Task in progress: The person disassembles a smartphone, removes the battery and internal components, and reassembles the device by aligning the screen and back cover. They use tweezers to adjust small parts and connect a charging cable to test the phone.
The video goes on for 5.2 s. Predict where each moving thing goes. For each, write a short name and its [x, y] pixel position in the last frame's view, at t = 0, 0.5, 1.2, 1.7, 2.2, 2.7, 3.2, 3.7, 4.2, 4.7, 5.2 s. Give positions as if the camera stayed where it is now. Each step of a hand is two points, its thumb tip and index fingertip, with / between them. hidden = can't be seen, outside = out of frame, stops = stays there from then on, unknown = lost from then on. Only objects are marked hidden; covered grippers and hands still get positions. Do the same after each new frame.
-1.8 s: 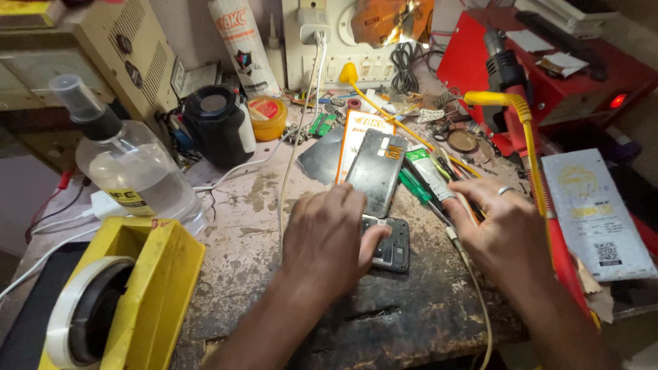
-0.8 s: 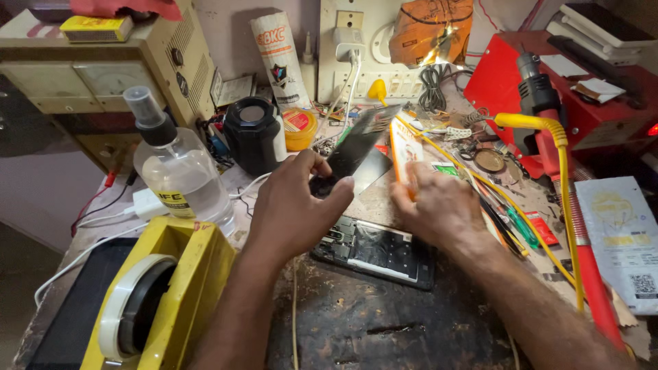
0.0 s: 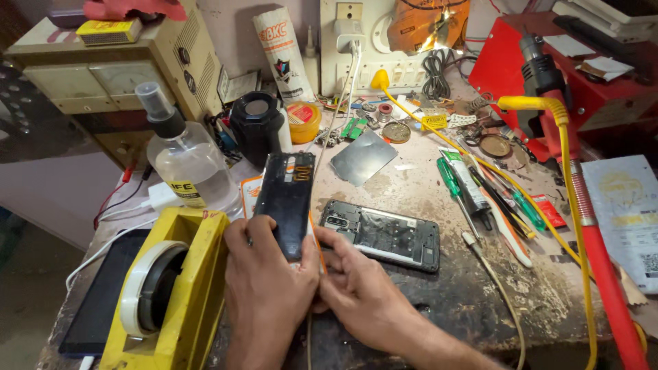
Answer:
yellow tape dispenser: [169, 291] [169, 291] [169, 291] [169, 291] [169, 291] [166, 288] [177, 277] stops
slim lime-green precision screwdriver: hidden hidden hidden hidden hidden [479, 189] [481, 190] [492, 170] [462, 216] [420, 281] [425, 279]
left hand: [308, 238]/[266, 220] [311, 261]/[269, 224] [301, 276]/[294, 249] [285, 310]/[265, 286] [198, 298]/[119, 288] [185, 308]/[70, 315] [208, 319]/[75, 331] unknown
right hand: [317, 279]/[309, 234] [379, 262]/[382, 229] [515, 212]/[516, 201] [500, 204]/[505, 190] [483, 179]/[483, 174] [485, 205]/[486, 190] [487, 198]/[492, 194] [510, 171]/[516, 164] [453, 202]/[469, 201] [409, 294]/[441, 264] [410, 298]/[447, 257]

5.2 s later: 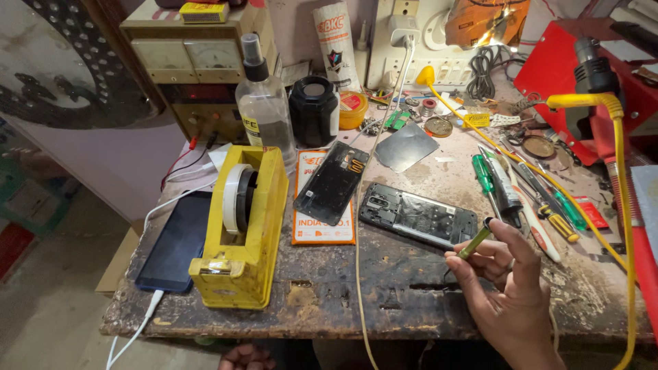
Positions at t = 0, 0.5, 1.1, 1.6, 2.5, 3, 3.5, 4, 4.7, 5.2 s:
slim lime-green precision screwdriver: [472, 246] [479, 245] [480, 241] [456, 260] [356, 288] [253, 317] [246, 322] [244, 327] [266, 299] [259, 310]
left hand: [253, 346]/[252, 337] [259, 354]/[249, 346] [153, 362]/[218, 306] [164, 342]/[238, 309] [180, 341]/[236, 325] [178, 350]/[239, 327] outside/[216, 348] outside/[207, 356] [230, 369]/[214, 350] [202, 353]/[198, 346]
right hand: [454, 264]/[497, 224] [459, 262]/[508, 219] [472, 244]/[473, 245] [452, 245]/[453, 246] [343, 304]/[345, 296] [253, 334]/[266, 293] [248, 337]/[262, 298] [246, 340]/[259, 303] [261, 318]/[286, 270] [257, 326]/[278, 286]

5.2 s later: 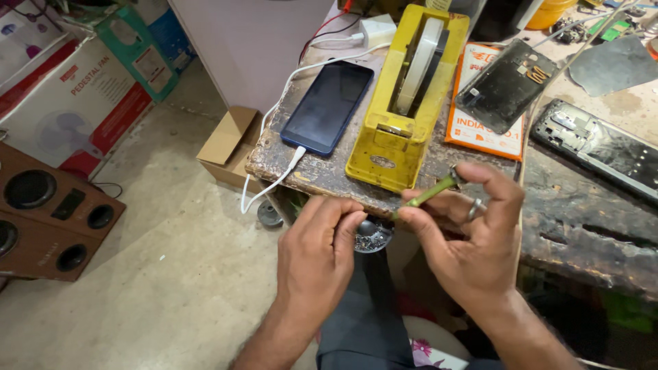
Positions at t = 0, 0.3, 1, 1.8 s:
left hand: [360, 215]/[357, 207] [378, 218]/[374, 208] [370, 217]/[365, 210] [350, 222]/[350, 217]
right hand: [414, 211]/[465, 173] [420, 211]/[479, 172] [406, 218]/[457, 179] [404, 217]/[453, 178]

